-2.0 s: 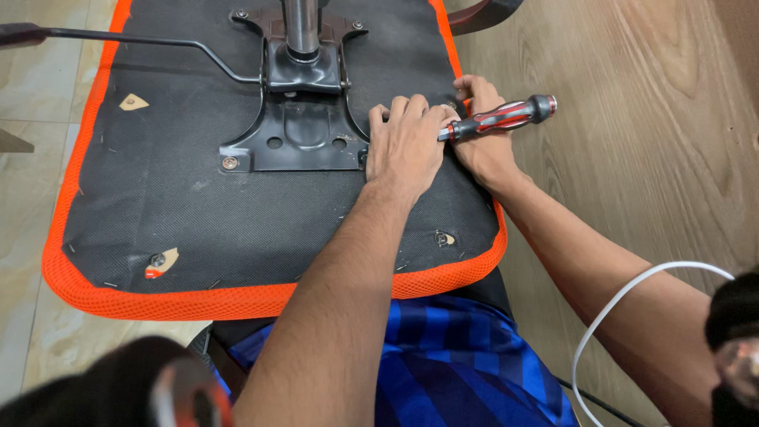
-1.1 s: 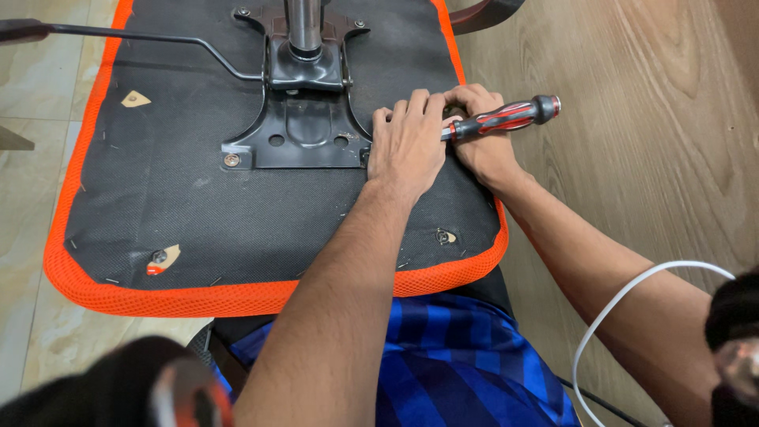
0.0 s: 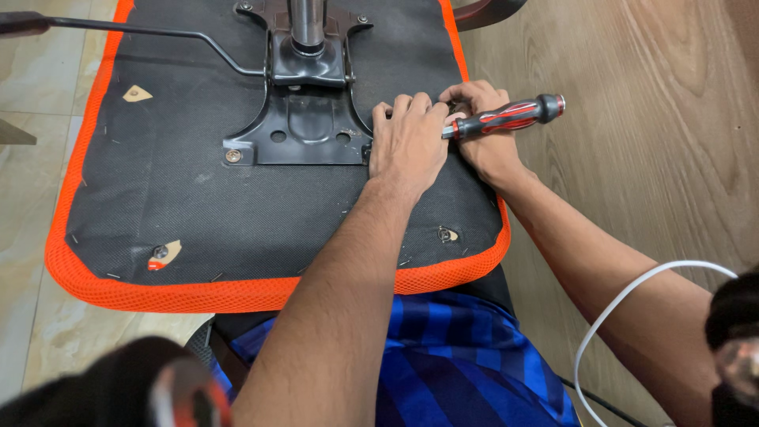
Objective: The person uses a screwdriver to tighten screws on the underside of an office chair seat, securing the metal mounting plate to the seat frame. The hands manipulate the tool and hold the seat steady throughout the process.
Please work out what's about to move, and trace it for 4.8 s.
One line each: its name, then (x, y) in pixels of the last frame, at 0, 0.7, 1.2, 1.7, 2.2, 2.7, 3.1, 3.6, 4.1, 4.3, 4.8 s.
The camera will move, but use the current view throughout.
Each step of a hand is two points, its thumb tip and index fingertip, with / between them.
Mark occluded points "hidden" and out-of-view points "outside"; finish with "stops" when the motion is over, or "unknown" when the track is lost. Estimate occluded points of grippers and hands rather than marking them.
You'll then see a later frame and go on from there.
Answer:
right hand: (445, 118)/(449, 104) (454, 111)/(454, 89) (445, 118)/(449, 101) (457, 107)/(450, 99) (454, 106)/(457, 100) (448, 107)/(461, 81) (445, 116)/(449, 102) (451, 108)/(453, 102) (449, 106)/(455, 91) (455, 110)/(460, 105) (459, 100)/(456, 95)

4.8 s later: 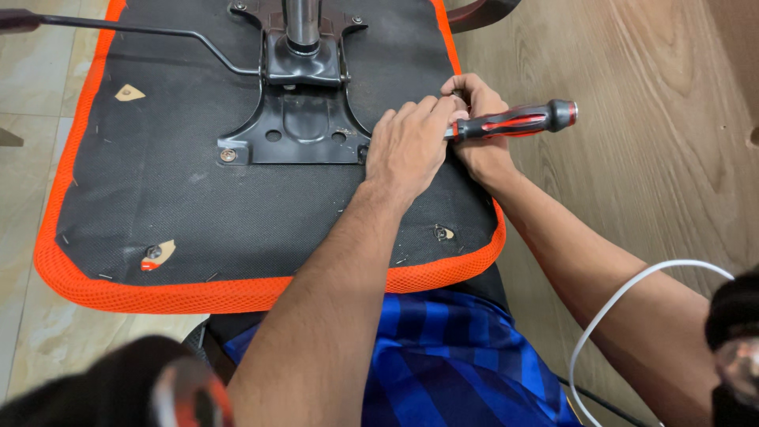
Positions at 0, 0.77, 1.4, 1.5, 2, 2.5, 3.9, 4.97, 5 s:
red and black screwdriver: (496, 125) (385, 68) (393, 89) (390, 87) (446, 87) (450, 58) (409, 35) (378, 51) (375, 51)
left hand: (445, 126)/(448, 114) (350, 97)/(348, 72) (350, 120)/(358, 107) (351, 123)/(353, 108) (359, 126)/(358, 112) (360, 112)/(362, 119) (390, 135)/(385, 137) (388, 143)/(381, 146) (389, 143)/(380, 148)
right hand: (454, 101)/(451, 96) (382, 94)/(380, 88) (371, 117)/(376, 100) (372, 113)/(374, 91) (483, 54)/(458, 66) (470, 0)/(457, 34) (377, 33)/(399, 37) (364, 58)/(357, 64) (362, 60)/(353, 68)

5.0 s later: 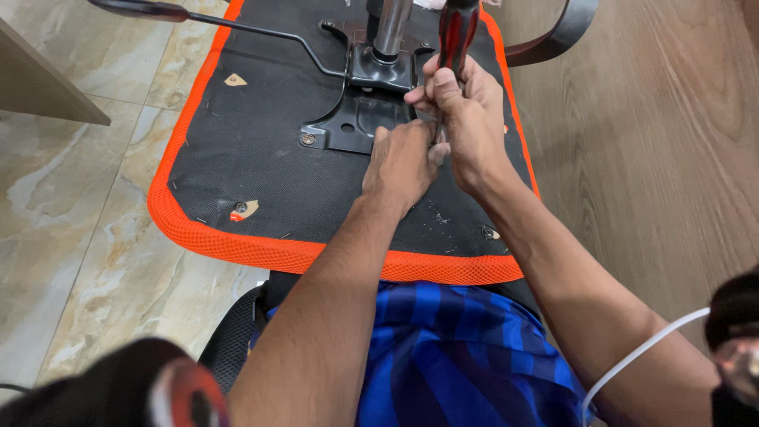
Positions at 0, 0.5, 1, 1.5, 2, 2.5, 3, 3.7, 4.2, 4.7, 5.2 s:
red and black screwdriver: (451, 62) (482, 74) (474, 71) (487, 72) (489, 77) (483, 73) (485, 76) (493, 79) (491, 74) (484, 71) (497, 79)
left hand: (446, 146)/(436, 151) (449, 150)/(436, 148) (449, 152)/(437, 144) (448, 153)/(436, 153) (453, 152)/(438, 147) (449, 147)/(436, 151) (452, 149)/(439, 145) (455, 146)/(445, 134) (451, 155)/(437, 154) (448, 143)/(439, 143) (448, 148)/(446, 150)
right hand: (438, 68)/(428, 74) (451, 85)/(458, 67) (443, 114)/(450, 103) (446, 112)/(457, 106) (455, 123)/(457, 112) (445, 121)/(449, 106) (456, 122)/(454, 118) (454, 121)/(454, 115) (456, 118)/(459, 120) (449, 115)/(453, 107) (460, 111)/(468, 92)

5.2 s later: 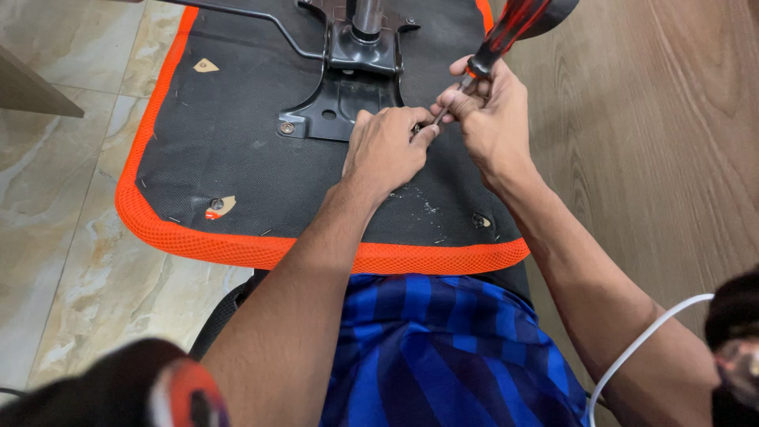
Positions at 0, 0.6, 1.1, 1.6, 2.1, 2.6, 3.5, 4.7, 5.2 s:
red and black screwdriver: (485, 57) (475, 49) (470, 52) (478, 53) (484, 59) (475, 54) (410, 31) (422, 34) (422, 34)
left hand: (435, 133)/(434, 135) (440, 135)/(428, 131) (444, 136)/(426, 132) (447, 135)/(426, 130) (438, 136)/(426, 126) (439, 130)/(425, 123) (422, 89)/(410, 116) (426, 95)/(416, 116) (425, 94)/(416, 112)
right hand: (447, 93)/(455, 72) (442, 97)/(449, 92) (449, 97)/(443, 66) (444, 95)/(450, 82) (433, 103)/(441, 99) (438, 103)/(438, 73) (448, 69)/(443, 63) (428, 143)/(429, 131) (425, 139)/(428, 120)

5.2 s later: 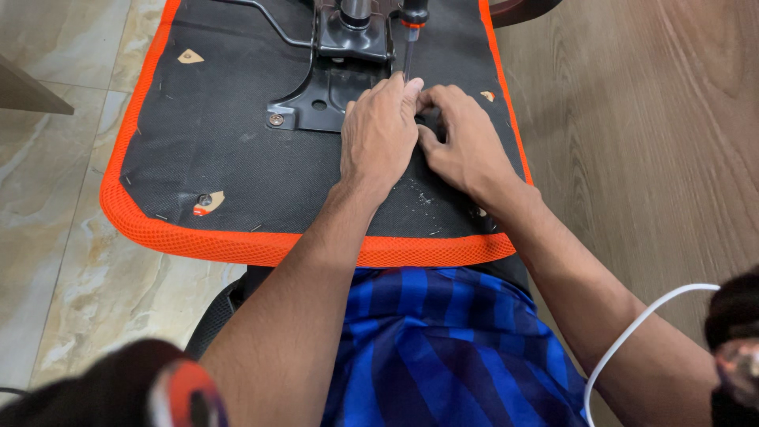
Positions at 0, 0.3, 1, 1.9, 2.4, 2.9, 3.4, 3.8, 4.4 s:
right hand: (419, 129)/(421, 109) (417, 126)/(426, 121) (423, 125)/(425, 122) (418, 131)/(428, 110) (425, 134)/(422, 111) (417, 135)/(419, 121) (424, 128)/(420, 118) (421, 131)/(435, 128) (420, 128)/(413, 111)

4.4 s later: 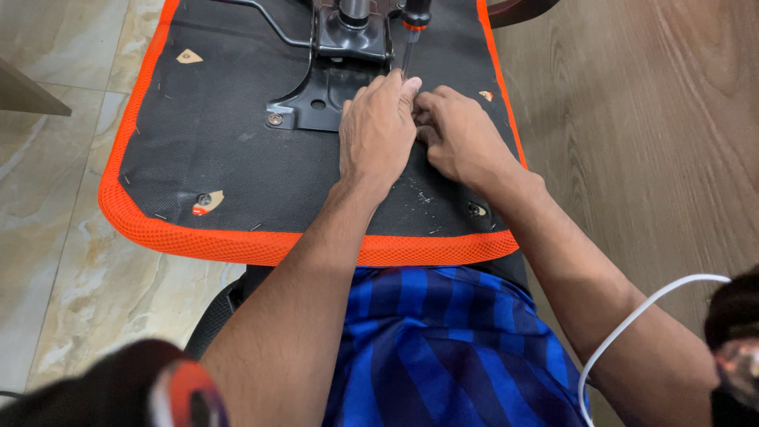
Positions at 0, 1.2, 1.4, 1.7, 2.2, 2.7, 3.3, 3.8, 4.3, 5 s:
right hand: (419, 128)/(411, 111) (412, 131)/(424, 123) (412, 129)/(423, 123) (422, 125)/(419, 116) (412, 131)/(414, 117) (420, 132)/(417, 121) (408, 131)/(420, 120) (428, 132)/(415, 122) (405, 131)/(410, 117) (418, 134)/(418, 115)

